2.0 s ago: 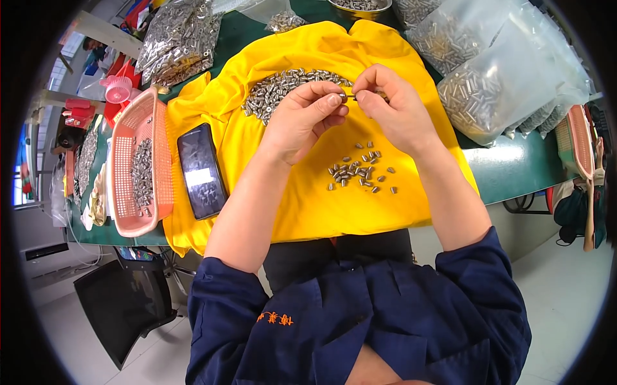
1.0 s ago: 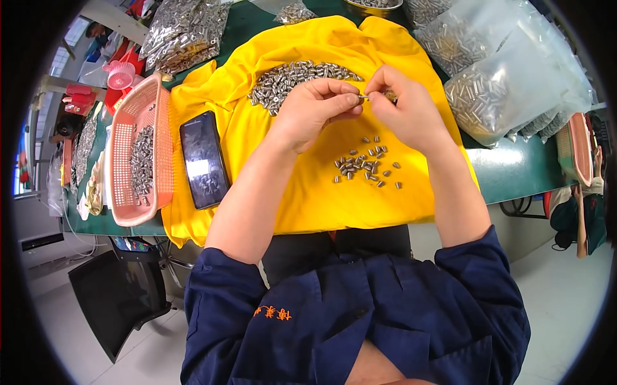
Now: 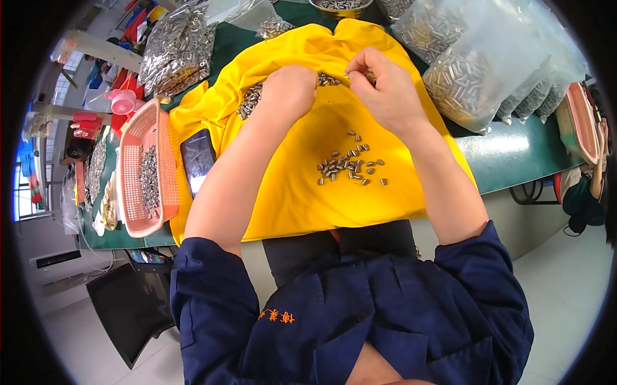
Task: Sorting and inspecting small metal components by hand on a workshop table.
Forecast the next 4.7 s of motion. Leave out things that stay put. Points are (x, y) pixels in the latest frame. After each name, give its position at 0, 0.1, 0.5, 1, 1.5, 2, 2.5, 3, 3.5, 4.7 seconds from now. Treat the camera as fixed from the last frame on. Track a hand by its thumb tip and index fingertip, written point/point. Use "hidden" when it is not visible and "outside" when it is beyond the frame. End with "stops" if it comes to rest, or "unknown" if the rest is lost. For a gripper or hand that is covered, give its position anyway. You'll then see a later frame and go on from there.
thin metal gauge pin: (347, 75) (349, 73) (353, 83) (343, 92) (337, 101) (332, 97) (340, 83) (352, 78) (351, 82) (329, 76)
small silver metal sleeve: hidden hidden (347, 88) (338, 94) (333, 102) (329, 101) (323, 97) (319, 95) (322, 103) (303, 96)
left hand: (310, 88)/(308, 87) (314, 87)/(312, 84) (337, 93)/(342, 87) (335, 97)/(340, 92) (327, 103)/(332, 97) (324, 101)/(327, 95) (317, 103)/(322, 94) (315, 99)/(317, 92) (318, 107)/(321, 100) (299, 100)/(301, 95)
right hand: (355, 75)/(355, 70) (356, 75)/(356, 70) (358, 84)/(355, 83) (350, 91)/(348, 89) (342, 101)/(343, 96) (341, 97)/(341, 92) (348, 84)/(348, 81) (356, 78)/(356, 76) (353, 83)/(354, 81) (337, 78)/(337, 76)

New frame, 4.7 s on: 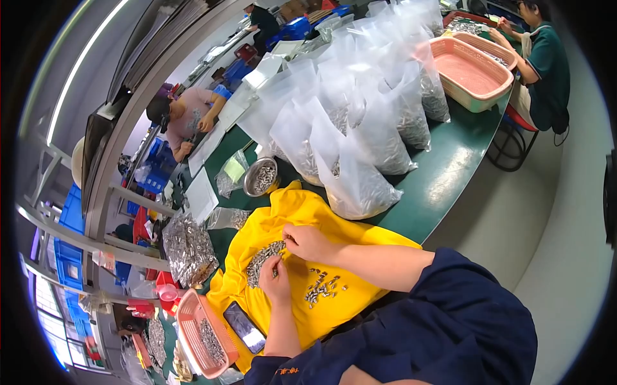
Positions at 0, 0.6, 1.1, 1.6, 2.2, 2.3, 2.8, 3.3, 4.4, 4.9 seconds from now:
left hand: (279, 261)/(278, 258) (279, 260)/(278, 258) (279, 260)/(279, 258) (187, 305)/(186, 302) (186, 308)/(184, 303) (186, 307)/(184, 303) (189, 306)/(187, 303) (191, 306)/(189, 303) (214, 295)/(211, 293) (245, 308)/(243, 309)
right hand: (288, 240)/(288, 237) (290, 241)/(290, 237) (291, 240)/(291, 237) (289, 242)/(290, 238) (288, 241)/(288, 239) (287, 241)/(288, 239) (287, 242)/(288, 240) (288, 242)/(289, 239) (314, 207)/(314, 206) (319, 203)/(320, 202)

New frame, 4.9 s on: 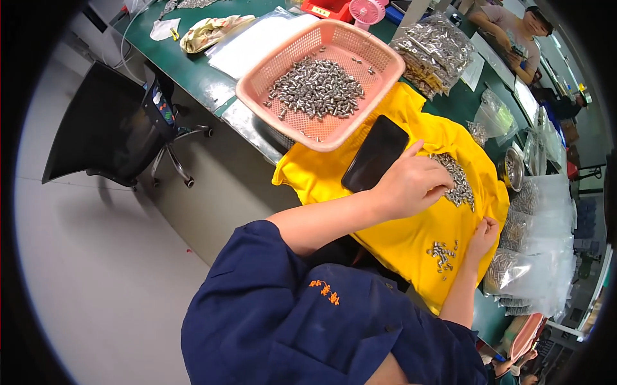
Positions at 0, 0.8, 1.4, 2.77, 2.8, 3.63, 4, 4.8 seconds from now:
thin metal gauge pin: hidden (478, 220) (475, 215) (470, 208) (470, 209) (470, 218) stops
small silver metal sleeve: hidden hidden hidden (461, 198) (460, 198) (462, 211) stops
left hand: (444, 188)/(447, 188) (429, 191)/(434, 190) (433, 207)/(438, 205) (457, 198)/(460, 196) (457, 196)/(460, 194) (460, 207)/(463, 205) stops
right hand: (484, 221)/(484, 220) (479, 221)/(480, 221) (475, 218)/(476, 219) (471, 213)/(472, 212) (471, 213)/(471, 211) (471, 221)/(471, 219) stops

